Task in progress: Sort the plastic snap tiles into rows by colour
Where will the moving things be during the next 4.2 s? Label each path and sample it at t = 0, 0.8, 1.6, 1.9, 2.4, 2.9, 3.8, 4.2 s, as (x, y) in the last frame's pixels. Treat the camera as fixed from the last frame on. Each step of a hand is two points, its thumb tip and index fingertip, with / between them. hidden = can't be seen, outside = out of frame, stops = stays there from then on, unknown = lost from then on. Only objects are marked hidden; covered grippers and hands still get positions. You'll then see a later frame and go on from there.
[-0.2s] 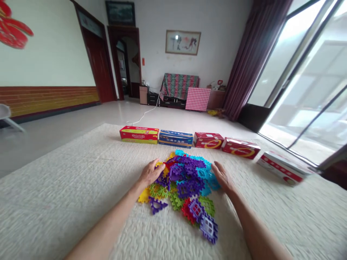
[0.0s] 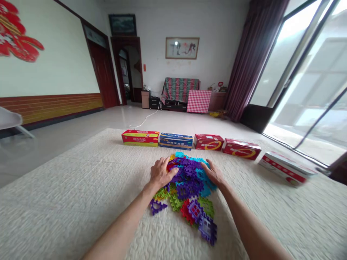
pile of colourful snap tiles: (187, 182) (160, 183) (146, 183) (147, 185) (148, 189) (130, 183) (122, 175) (117, 175)
left hand: (176, 169)/(170, 158) (146, 173)/(146, 164) (128, 167)/(130, 157) (160, 181)/(163, 169) (209, 224)/(206, 203) (146, 191)/(148, 184) (165, 160)/(164, 155) (145, 163)/(145, 160)
right hand: (202, 163)/(205, 160) (155, 164)/(156, 161) (155, 154)/(156, 150) (178, 155)/(176, 155) (206, 184)/(201, 180) (174, 177)/(173, 174) (183, 174)/(182, 172) (181, 174)/(180, 173)

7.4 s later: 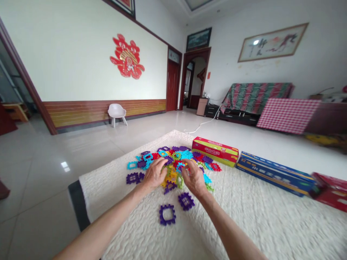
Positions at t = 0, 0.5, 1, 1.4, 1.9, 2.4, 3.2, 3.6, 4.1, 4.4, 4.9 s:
pile of colourful snap tiles: (172, 168) (171, 170) (169, 167) (167, 169) (165, 164) (167, 167) (172, 169) (181, 174) (246, 212) (275, 228) (275, 228)
left hand: (166, 169)/(169, 161) (186, 183)/(188, 177) (186, 182)/(187, 173) (192, 201)/(194, 183) (171, 174)/(174, 162) (145, 154)/(143, 151) (158, 167)/(159, 163) (180, 173)/(181, 173) (238, 198)/(237, 197) (181, 168)/(183, 172) (151, 177)/(151, 176)
right hand: (185, 169)/(182, 162) (207, 161)/(209, 161) (202, 152)/(198, 152) (204, 197)/(200, 178) (184, 168)/(184, 163) (196, 186)/(194, 180) (173, 192)/(175, 174) (199, 204)/(197, 189) (268, 237)/(261, 220) (230, 224)/(224, 206) (154, 210)/(158, 188)

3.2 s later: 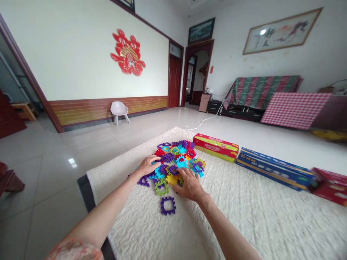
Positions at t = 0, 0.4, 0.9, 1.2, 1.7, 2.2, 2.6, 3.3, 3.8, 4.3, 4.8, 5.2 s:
pile of colourful snap tiles: (173, 165) (182, 169) (245, 205) (272, 220) (272, 220) (250, 211) (267, 215) (183, 159) (186, 160) (188, 169) (221, 205) (211, 198)
left hand: (160, 163)/(161, 159) (181, 168)/(182, 168) (236, 192)/(236, 191) (182, 164)/(184, 167) (153, 172)/(153, 171) (205, 187)/(205, 186) (219, 184)/(220, 189) (172, 146)/(171, 145) (173, 147)/(172, 146) (179, 156)/(177, 153) (199, 164)/(199, 165) (187, 150)/(190, 146)
right hand: (174, 185)/(176, 170) (199, 197)/(197, 183) (263, 227)/(258, 212) (226, 215)/(222, 199) (156, 202)/(160, 182) (214, 212)/(214, 201) (244, 217)/(235, 204) (176, 143)/(177, 137) (172, 148)/(177, 146) (189, 162)/(186, 159) (229, 177)/(221, 173) (194, 158)/(191, 153)

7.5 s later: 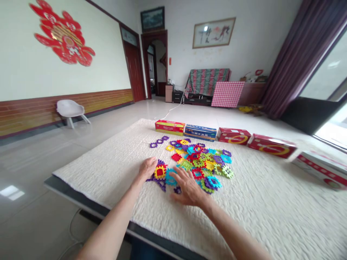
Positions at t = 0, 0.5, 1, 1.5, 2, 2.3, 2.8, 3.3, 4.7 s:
pile of colourful snap tiles: (192, 165) (195, 164) (202, 162) (207, 162) (205, 157) (205, 157) (206, 164) (201, 164) (202, 162)
left hand: (156, 161)/(157, 159) (171, 162)/(170, 157) (184, 153)/(184, 151) (165, 143)/(165, 140) (162, 144)/(164, 144) (163, 144)/(164, 145) (180, 148)/(181, 149) (178, 164)/(177, 157) (231, 206)/(230, 183)
right hand: (174, 193)/(171, 173) (186, 185)/(182, 171) (201, 170)/(195, 160) (187, 160)/(183, 155) (166, 140)/(162, 135) (168, 142)/(167, 140) (182, 147)/(180, 145) (225, 159)/(221, 156) (231, 158)/(228, 157)

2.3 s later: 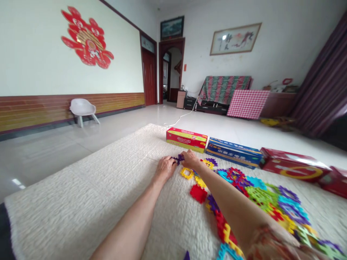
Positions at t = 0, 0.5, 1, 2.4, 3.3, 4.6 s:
pile of colourful snap tiles: (252, 202) (253, 216) (251, 224) (247, 213) (243, 210) (249, 213)
left hand: (176, 163)/(177, 164) (204, 177)/(205, 177) (206, 219)/(202, 198) outside (262, 226)/(260, 217) (273, 233)/(276, 223)
right hand: (183, 161)/(181, 157) (206, 174)/(202, 171) (321, 233)/(301, 216) (326, 228)/(307, 216) (319, 227)/(299, 219) (318, 229)/(299, 220)

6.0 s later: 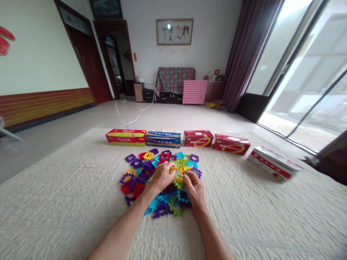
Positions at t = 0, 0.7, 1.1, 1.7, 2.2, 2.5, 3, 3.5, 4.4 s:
yellow square frame tile: (184, 172) (196, 165) (217, 168) stops
yellow window tile: (149, 155) (149, 155) (149, 155) (151, 154) (196, 158) (202, 165) stops
yellow snap tile: (131, 173) (131, 173) (131, 173) (131, 173) (131, 173) (131, 173) (131, 173) (132, 173) (154, 178)
left hand: (173, 170)/(176, 167) (171, 165)/(174, 165) (157, 158)/(160, 157) (152, 156)/(150, 157) (196, 160)/(196, 157) (168, 157)/(169, 154) (130, 171)/(130, 166) (132, 173)/(133, 173) (150, 179)/(157, 175)
right hand: (185, 175)/(184, 174) (201, 166)/(201, 165) (222, 167)/(225, 164) (224, 169)/(223, 166) (226, 169)/(224, 165) (216, 168)/(214, 164) (182, 183)/(178, 177) stops

